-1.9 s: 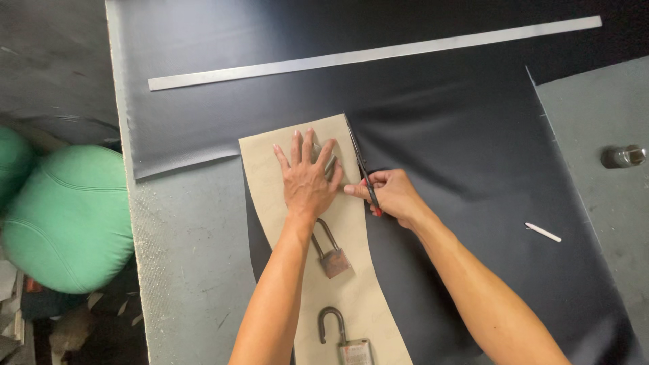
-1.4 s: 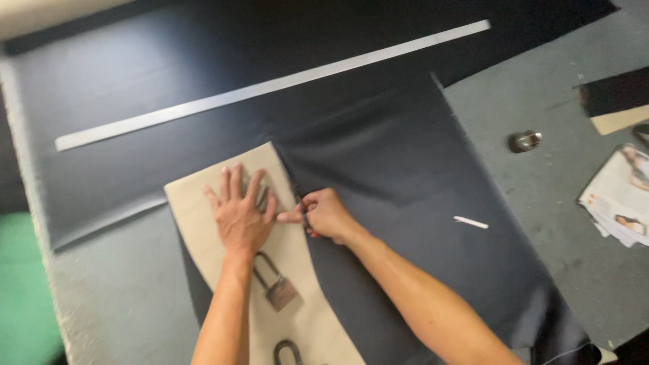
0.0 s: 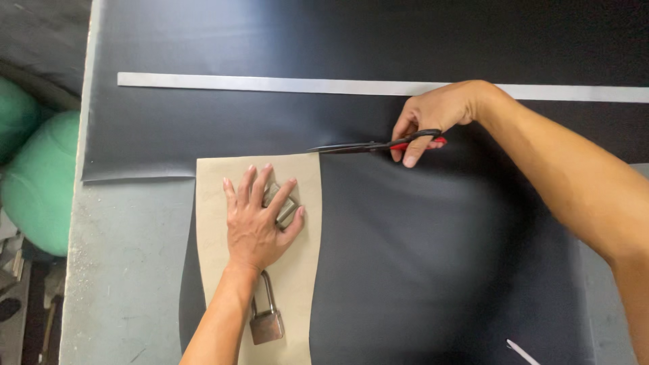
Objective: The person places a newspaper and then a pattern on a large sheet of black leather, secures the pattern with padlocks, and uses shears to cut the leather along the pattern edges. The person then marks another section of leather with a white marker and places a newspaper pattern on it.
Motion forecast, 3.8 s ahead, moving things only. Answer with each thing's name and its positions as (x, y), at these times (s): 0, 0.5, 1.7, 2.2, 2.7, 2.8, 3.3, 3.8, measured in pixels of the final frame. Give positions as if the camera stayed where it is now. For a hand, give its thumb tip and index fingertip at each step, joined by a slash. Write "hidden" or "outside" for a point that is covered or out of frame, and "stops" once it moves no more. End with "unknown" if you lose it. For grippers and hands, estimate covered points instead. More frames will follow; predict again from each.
red and black shears: (379, 147) (375, 150) (344, 155) (322, 157) (307, 160) (310, 160) (294, 163) (280, 165)
left hand: (300, 211)/(293, 181) (297, 213)/(286, 178) (265, 203)/(258, 185) (266, 202)/(256, 182) (265, 204)/(244, 181) stops
right hand: (408, 168)/(401, 161) (401, 176)/(401, 166) (372, 187)/(372, 167) (350, 189)/(349, 168) (335, 192)/(333, 173) (335, 191)/(334, 171) (320, 194)/(326, 174) (307, 195)/(308, 172)

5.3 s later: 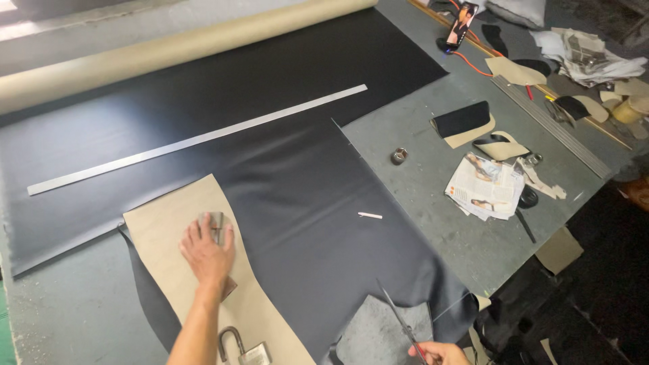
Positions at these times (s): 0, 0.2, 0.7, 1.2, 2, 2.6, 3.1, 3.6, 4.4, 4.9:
red and black shears: (408, 328) (398, 336) (403, 329) (400, 333) (422, 309) (464, 236) (450, 236) stops
silver padlock with orange marks: (214, 223) (241, 233) (181, 300) (148, 336) stops
rusty brown padlock: (228, 287) (214, 276) (187, 328) outside stops
open silver padlock: (248, 353) (248, 353) (248, 353) (248, 353) outside hidden hidden hidden hidden (192, 359)
beige-backed leather pattern piece: (215, 279) (215, 279) (215, 279) (215, 279) (215, 279) (235, 277) (258, 275) outside (316, 239) (314, 196)
white marker: (370, 215) (370, 215) (370, 215) (370, 215) (370, 215) (370, 215) (370, 215) (369, 221) (445, 242) (439, 247)
thin black leather scrap: (152, 299) (152, 299) (146, 275) (114, 316) stops
left hand: (228, 229)/(207, 214) (250, 241)/(237, 223) (178, 313)/(170, 289) (225, 328)/(202, 308) (205, 357)/(191, 342) unknown
right hand: outside/(409, 353) outside/(407, 361) outside/(410, 354) outside/(409, 360) (419, 343)/(431, 326) (476, 266)/(477, 239) (428, 214)/(418, 196) (378, 223)/(369, 214) (455, 245)/(446, 242) (450, 250)/(441, 248)

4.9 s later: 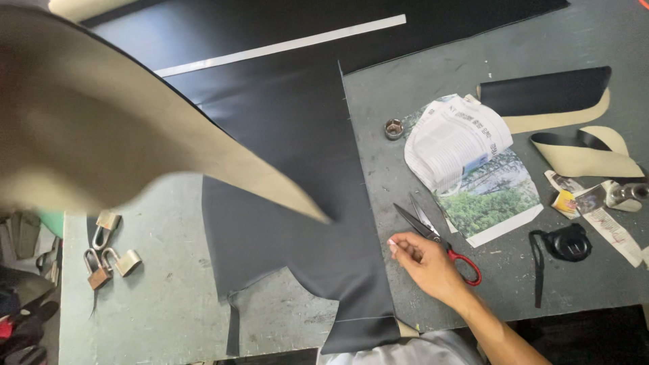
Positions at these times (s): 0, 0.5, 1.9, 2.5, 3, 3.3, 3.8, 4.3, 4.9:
beige-backed leather pattern piece: (186, 155) (175, 106) (277, 168) (237, 177) (199, 191) stops
cut black leather piece: hidden (257, 221) hidden (314, 197) (309, 179) (311, 176) (309, 205) stops
white marker: (392, 243) (402, 267) (379, 267) (364, 243) (334, 224) (341, 218) (335, 228) (299, 253) hidden
right hand: (394, 252)/(390, 245) (401, 274)/(398, 267) (380, 275)/(377, 266) (362, 250)/(355, 237) (336, 230)/(333, 220) (343, 227)/(343, 215) (339, 233)/(336, 221) (306, 265)/(299, 254) (309, 271)/(297, 261)

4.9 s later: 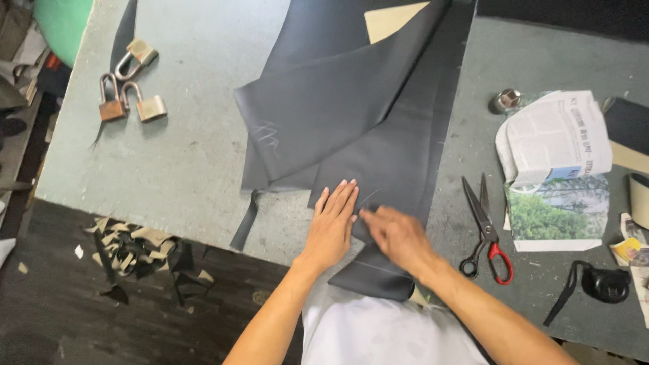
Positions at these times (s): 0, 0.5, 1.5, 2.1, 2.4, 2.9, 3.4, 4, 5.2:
beige-backed leather pattern piece: (324, 99) (324, 99) (341, 90) (376, 74) (349, 13) (392, 139) (391, 136) (407, 185) outside
cut black leather piece: (390, 157) (390, 157) (390, 157) (390, 157) (390, 157) (390, 157) (378, 48) (354, 123) outside
white marker: hidden hidden (437, 239) (450, 212) (463, 204) (442, 211) (436, 210) (488, 221) (582, 239)
left hand: (353, 217)/(355, 189) (354, 219)/(357, 190) (285, 128)/(261, 116) (357, 24)/(352, 11) (302, 47)/(269, 27) (336, 205)/(319, 194) (331, 167)/(318, 167) (390, 221)/(386, 224) outside
right hand: (376, 220)/(367, 206) (392, 223)/(388, 217) (432, 239)/(427, 232) (454, 222)/(442, 201) (460, 226)/(454, 208) (429, 219)/(432, 201) (424, 224)/(429, 202) (477, 231)/(480, 210) (568, 253)/(568, 238)

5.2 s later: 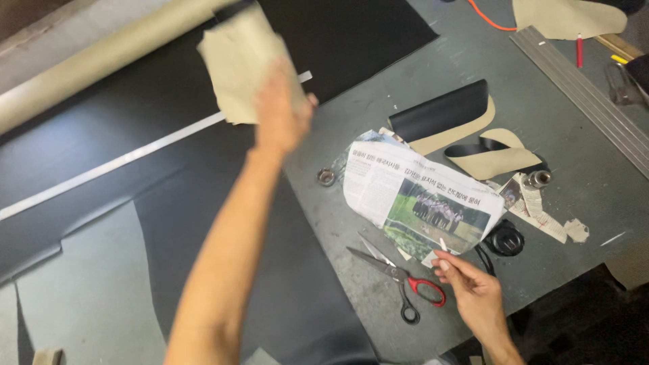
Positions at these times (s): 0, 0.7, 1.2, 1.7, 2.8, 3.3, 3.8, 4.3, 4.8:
beige-backed leather pattern piece: (246, 66) (279, 93) stops
white marker: (444, 246) (464, 274) (433, 273) (264, 305) (327, 271) (331, 267) (336, 261) (333, 265) (339, 264)
rounded newspaper pattern: (421, 195) (424, 188) (377, 229) (267, 321) (251, 273) (250, 273) (252, 265) (253, 272) (253, 267)
left hand: (310, 107)/(288, 75) (379, 148)/(381, 130) (320, 231)/(324, 219) (235, 321)/(215, 288) (180, 319)/(176, 323) (179, 321)/(174, 326) (179, 316)/(170, 324) (180, 322)/(174, 331) (160, 317)/(157, 320)
right hand: (444, 265)/(438, 251) (465, 287)/(472, 262) (421, 279)/(417, 271) (243, 313)/(246, 300) (313, 267)/(322, 264) (315, 268)/(326, 267) (321, 265)/(332, 263) (317, 267)/(329, 264) (324, 265)/(336, 260)

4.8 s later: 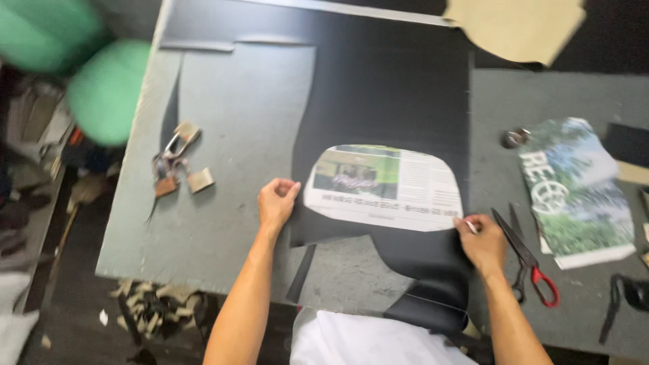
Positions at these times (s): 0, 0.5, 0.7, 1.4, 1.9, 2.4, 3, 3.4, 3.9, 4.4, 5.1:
rusty brown padlock: (164, 180) (164, 180) (164, 180) (164, 180) (164, 180) (164, 180) (164, 180) (164, 180) (164, 180) (142, 195) (299, 173)
open silver padlock: (195, 178) (202, 188) (252, 183) (392, 189) stops
white marker: (472, 227) (475, 228) (473, 227) (467, 219) (465, 223) (470, 224) hidden hidden hidden hidden (284, 195)
rounded newspaper pattern: (383, 188) (385, 191) (383, 190) (381, 182) (378, 183) (382, 183) (385, 194) (392, 192) (389, 183) (369, 195) (381, 192)
round metal socket: (516, 138) (516, 138) (516, 138) (516, 138) (516, 138) (516, 138) (520, 136) (524, 136) (446, 185) (374, 164) (374, 164)
left hand: (294, 186)/(288, 187) (224, 187)/(201, 181) (275, 192)/(257, 180) (384, 217)/(385, 181) (331, 207)/(320, 185) (323, 202)/(309, 185) (312, 206)/(306, 205) (315, 204)/(310, 207) (317, 202)/(311, 206) (300, 214)/(295, 220) (311, 204)/(303, 204)
right hand: (456, 221)/(467, 222) (460, 221)/(469, 225) (457, 219)/(467, 223) (453, 213)/(463, 216) (451, 217)/(461, 222) (455, 217)/(464, 222) (516, 146)/(541, 126) (506, 145)/(529, 131) (440, 202)/(460, 177) (168, 210)/(154, 200) (277, 205)/(280, 186)

